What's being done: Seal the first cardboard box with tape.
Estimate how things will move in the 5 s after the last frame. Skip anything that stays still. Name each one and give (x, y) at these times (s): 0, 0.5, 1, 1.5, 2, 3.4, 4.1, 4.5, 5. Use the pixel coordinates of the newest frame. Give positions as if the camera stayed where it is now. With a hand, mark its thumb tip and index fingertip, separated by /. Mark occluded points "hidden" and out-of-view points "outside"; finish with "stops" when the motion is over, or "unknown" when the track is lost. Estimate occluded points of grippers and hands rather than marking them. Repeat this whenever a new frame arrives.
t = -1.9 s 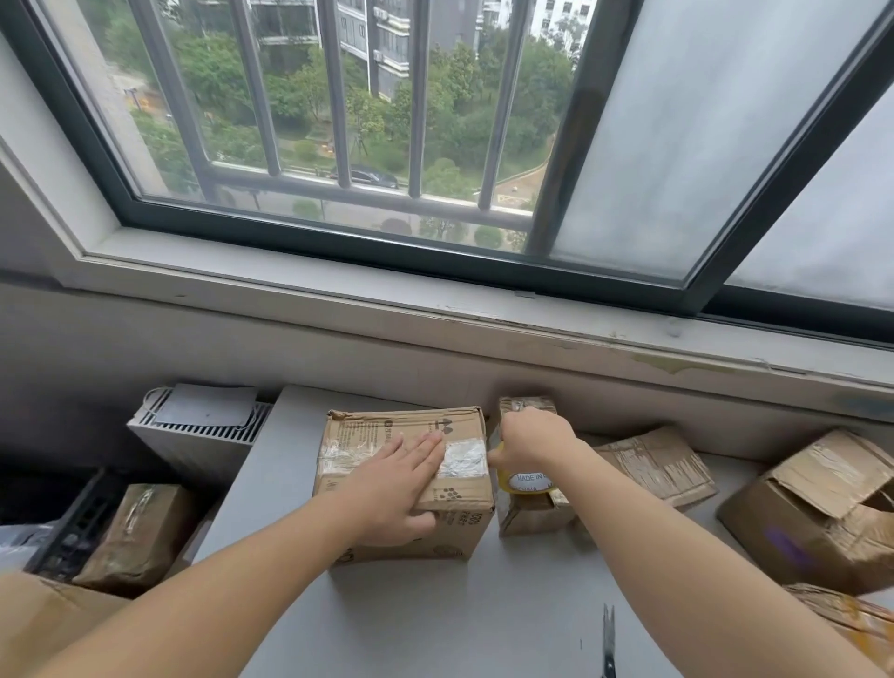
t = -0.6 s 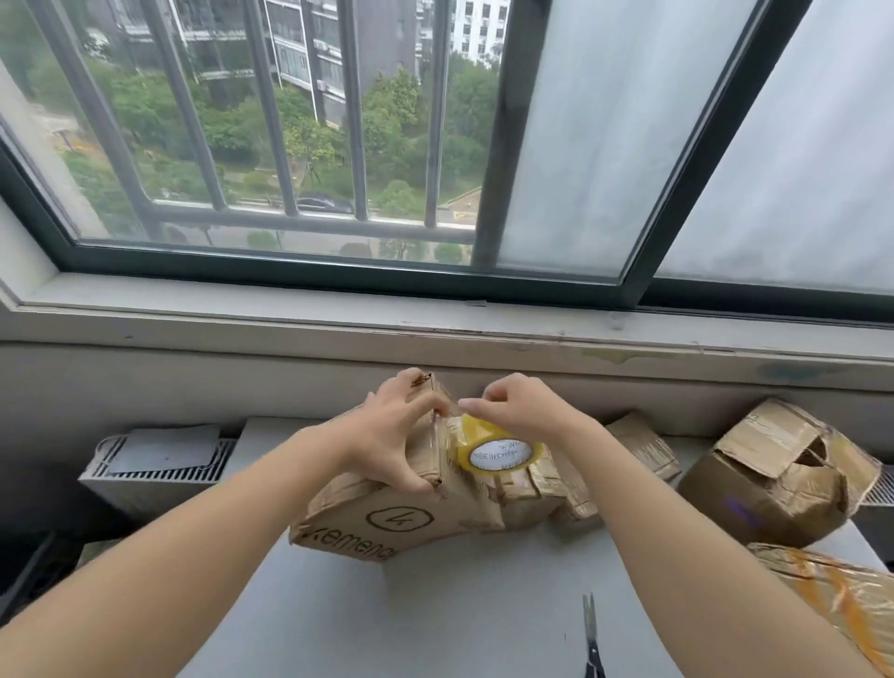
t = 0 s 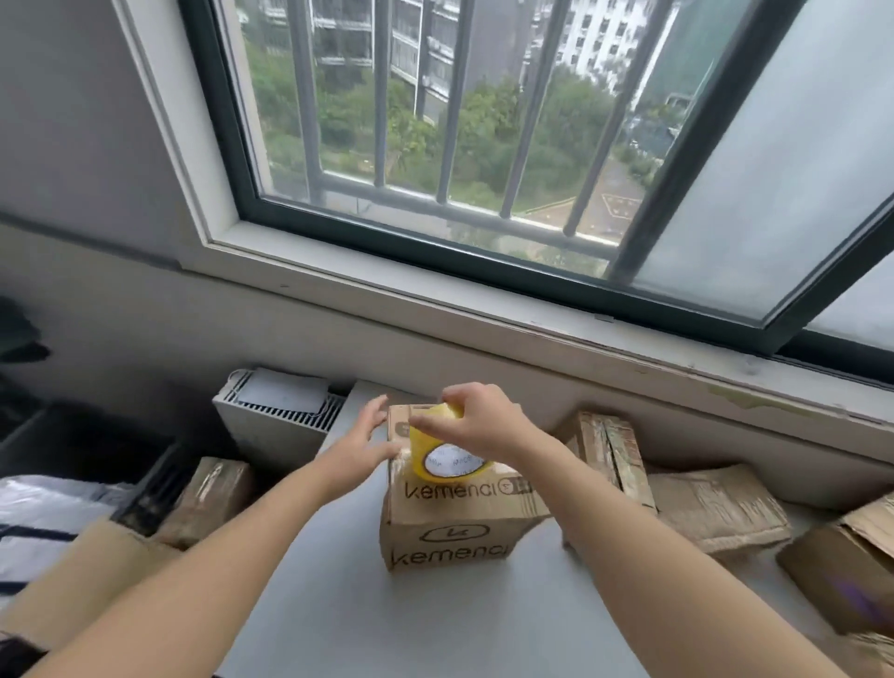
brown Kemenci cardboard box: (458, 489) (459, 490) (462, 481) (464, 484) (465, 485) (463, 476) (450, 482) (462, 488) (474, 516)
yellowish roll of clear packing tape: (448, 447) (452, 445) (605, 460) (588, 491) (570, 503) (556, 505) (548, 515) (564, 497) (485, 456)
left hand: (405, 438)/(390, 393) (412, 431)/(390, 396) (416, 430)/(399, 394) (423, 432)/(402, 394) (456, 443)/(442, 387) (491, 496)/(470, 420) (471, 536)/(464, 419) (524, 517)/(510, 412) (460, 489)/(466, 407)
right hand: (408, 414)/(449, 428) (429, 452)/(454, 429) (556, 469)/(590, 443) (548, 461)/(573, 471) (543, 461)/(558, 478) (534, 461)/(546, 477) (525, 468)/(536, 486) (536, 458)/(556, 480) (444, 422)/(473, 434)

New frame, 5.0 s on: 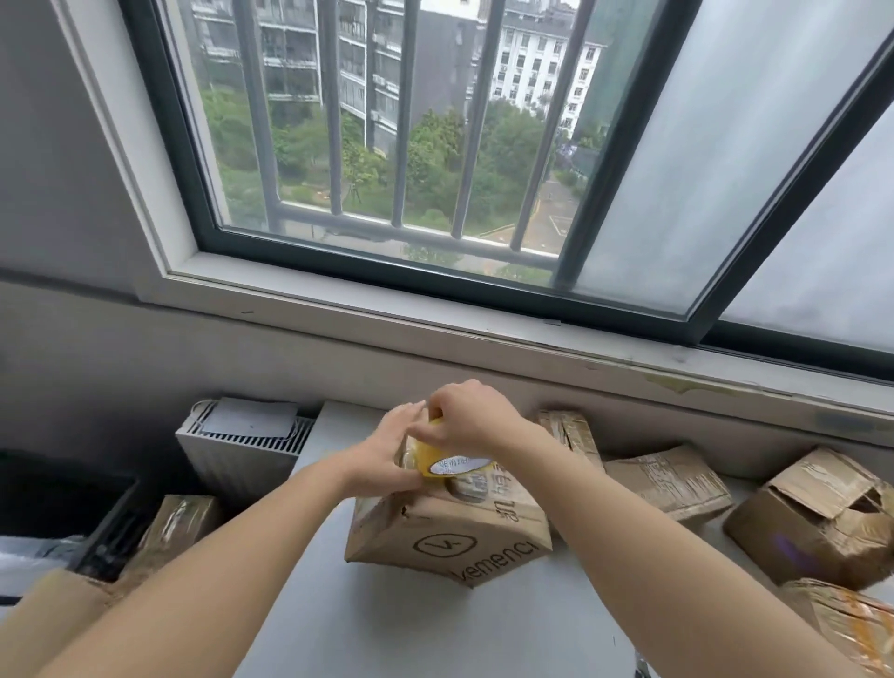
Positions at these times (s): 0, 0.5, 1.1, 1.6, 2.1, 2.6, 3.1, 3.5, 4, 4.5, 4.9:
brown Kemenci cardboard box: (447, 510) (441, 526) (446, 513) (443, 514) (447, 514) (451, 516) (445, 516) (432, 528) (429, 533) (425, 537) (423, 545)
yellowish roll of clear packing tape: (453, 450) (417, 471) (571, 491) (566, 503) (564, 514) (567, 521) (555, 513) (542, 515) (541, 518) (537, 522) (535, 523)
left hand: (432, 486)/(433, 410) (404, 514)/(392, 432) (400, 514)/(394, 433) (395, 519)/(389, 437) (397, 469)/(396, 434) (487, 474)/(482, 437) (546, 529)/(514, 449) (465, 542)/(462, 475) (433, 562)/(431, 482) (444, 564)/(448, 497) (355, 555)/(373, 528)
right hand: (412, 422)/(441, 432) (380, 451)/(416, 458) (528, 472)/(575, 476) (530, 481)/(556, 486) (533, 480)/(556, 494) (537, 488)/(558, 501) (528, 484)/(552, 501) (507, 483)/(529, 501) (510, 484)/(531, 503) (506, 486)/(523, 502) (501, 485)/(516, 499)

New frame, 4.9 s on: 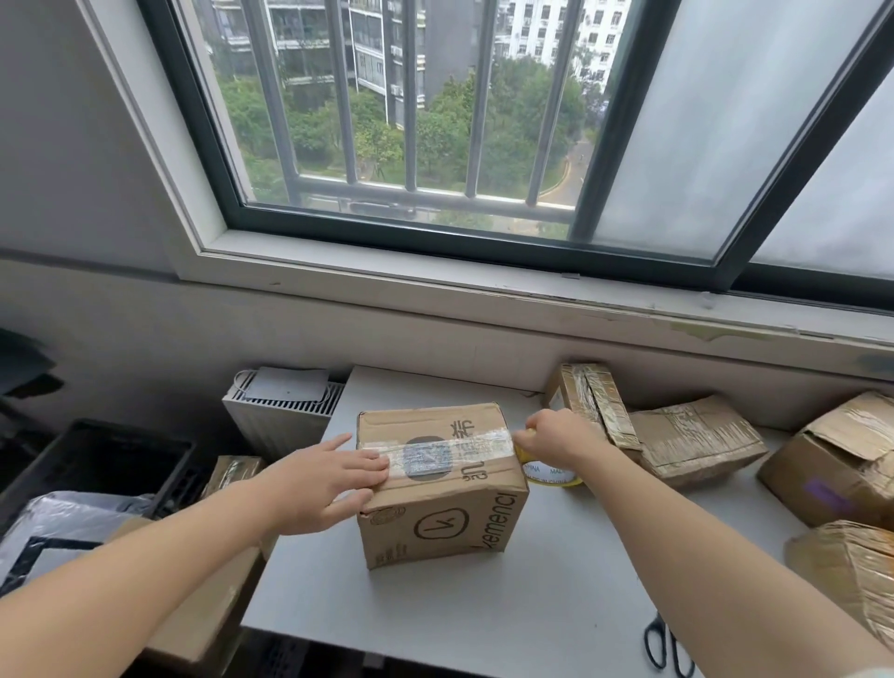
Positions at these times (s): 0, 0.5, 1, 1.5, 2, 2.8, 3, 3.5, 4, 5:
brown Kemenci cardboard box: (440, 482) (437, 481) (466, 450) (422, 436) (419, 448) (435, 435) (438, 437) (440, 435) (445, 433) (442, 424)
yellowish roll of clear packing tape: (550, 466) (550, 475) (548, 396) (426, 377) (382, 396) (541, 395) (541, 407) (538, 415) stops
left hand: (375, 487)/(395, 470) (506, 520)/(517, 413) (488, 468)/(510, 373) (404, 401)/(410, 373) (404, 436)/(388, 385) (404, 437)/(399, 397) (404, 440)/(399, 399) (400, 406)/(400, 397) (470, 407)/(439, 360) (507, 454)/(484, 395)
right hand: (516, 431)/(532, 445) (522, 440)/(535, 456) (493, 374)/(547, 382) (399, 354)/(419, 363) (357, 366)/(393, 383) (485, 389)/(539, 384) (485, 401)/(535, 397) (481, 406)/(530, 407) (485, 407)/(531, 409) (481, 403)/(522, 412)

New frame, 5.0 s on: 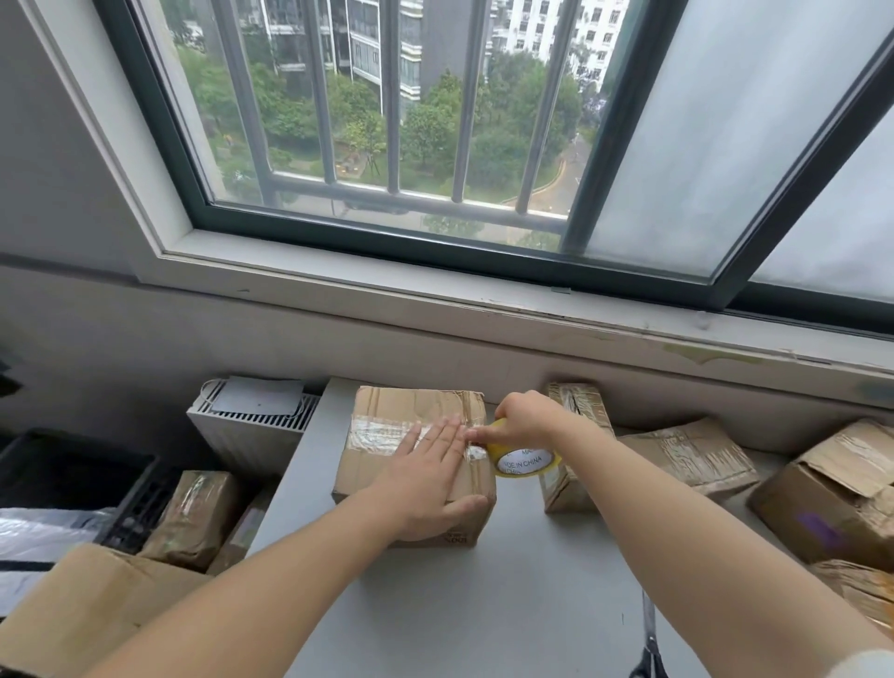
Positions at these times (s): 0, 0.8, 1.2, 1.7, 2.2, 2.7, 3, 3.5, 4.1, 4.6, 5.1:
black-handled scissors: (651, 647) (651, 647) (651, 647) (651, 647) (651, 647) (651, 647) (651, 647) (651, 647) (661, 655) (644, 647) (586, 574)
left hand: (486, 495)/(464, 423) (469, 507)/(473, 436) (461, 504)/(474, 435) (455, 486)/(423, 406) (492, 476)/(480, 403) (505, 469)/(493, 421) (512, 474)/(494, 433) (667, 543)/(669, 528) (631, 617)/(617, 616) (639, 572)/(630, 575) (593, 483)/(591, 494)
right hand: (461, 433)/(505, 441) (484, 434)/(519, 446) (484, 432)/(500, 428) (453, 427)/(489, 429) (498, 423)/(494, 423) (519, 422)/(514, 433) (567, 436)/(564, 447) (648, 529)/(639, 528) outside (650, 671)/outside (573, 572)/(581, 600)

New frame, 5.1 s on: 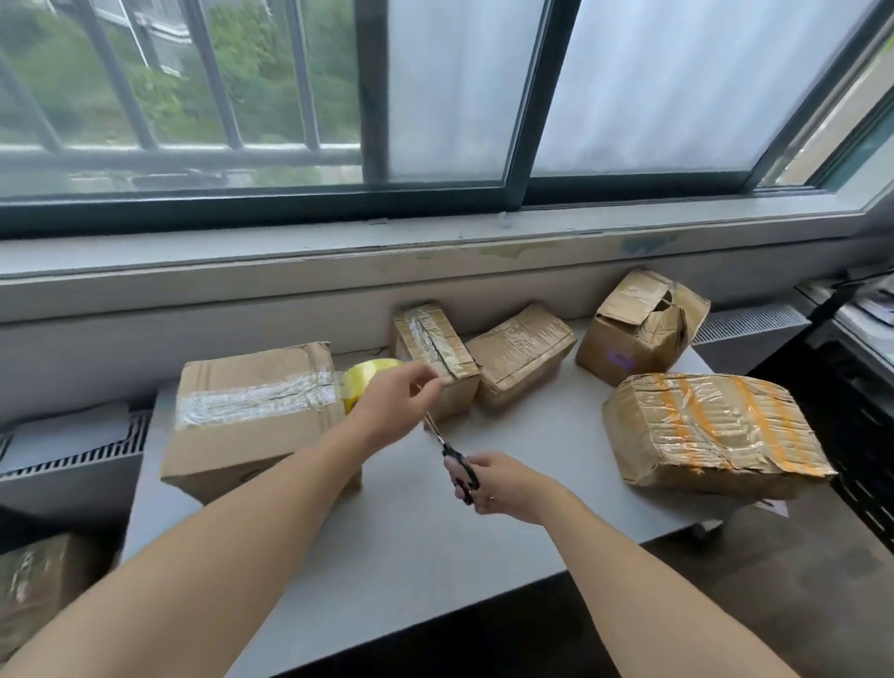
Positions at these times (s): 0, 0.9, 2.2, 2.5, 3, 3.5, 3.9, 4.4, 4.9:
brown Kemenci cardboard box: (261, 417) (271, 438) (297, 425) stops
yellowish roll of clear packing tape: (369, 380) (369, 380) (391, 367) (389, 359) (390, 353) (383, 365) (382, 370) (391, 362) (394, 353)
black-handled scissors: (453, 459) (394, 470) (387, 435) (406, 434) (418, 415) (414, 411) (409, 411) (403, 409) (402, 413)
left hand: (438, 383)/(438, 392) (340, 453)/(307, 414) (386, 368)/(383, 367) (391, 353)/(388, 354) (390, 348)/(390, 348) (389, 352)/(377, 353) (398, 356)/(382, 360) (381, 369)/(384, 369) (388, 358)/(390, 358)
right hand: (443, 462)/(455, 481) (383, 453)/(404, 500) (376, 430)/(393, 468) (395, 441)/(418, 456) (413, 424)/(433, 441) (405, 416)/(426, 431) (400, 417)/(420, 432) (389, 426)/(417, 435) (388, 432)/(415, 436)

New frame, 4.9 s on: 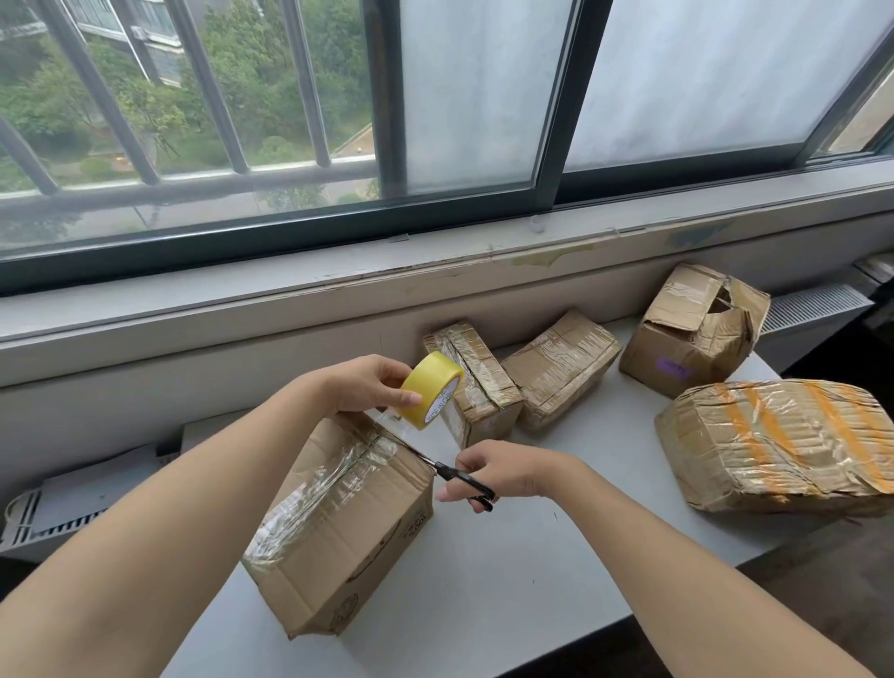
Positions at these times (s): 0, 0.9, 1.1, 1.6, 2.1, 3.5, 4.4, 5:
brown Kemenci cardboard box: (337, 520) (337, 520) (337, 520) (337, 520) (337, 520) (289, 553) (220, 545) (193, 549)
yellowish roll of clear packing tape: (429, 389) (424, 385) (425, 385) (424, 377) (397, 354) (322, 349) (235, 364) (155, 373)
black-handled scissors: (450, 472) (444, 457) (445, 455) (448, 461) (485, 500) (396, 545) stops
left hand: (424, 400)/(426, 396) (422, 395)/(423, 394) (419, 400)/(421, 394) (417, 396)/(419, 391) (399, 367)/(401, 359) (346, 373)/(342, 362) (267, 387)/(264, 371) (202, 390)/(198, 376)
right hand: (434, 490)/(463, 488) (435, 475)/(469, 471) (436, 477)/(471, 467) (435, 474)/(470, 475) (478, 528)/(514, 525) (358, 421)/(370, 409) (330, 439)/(352, 415) (245, 555)/(243, 462)

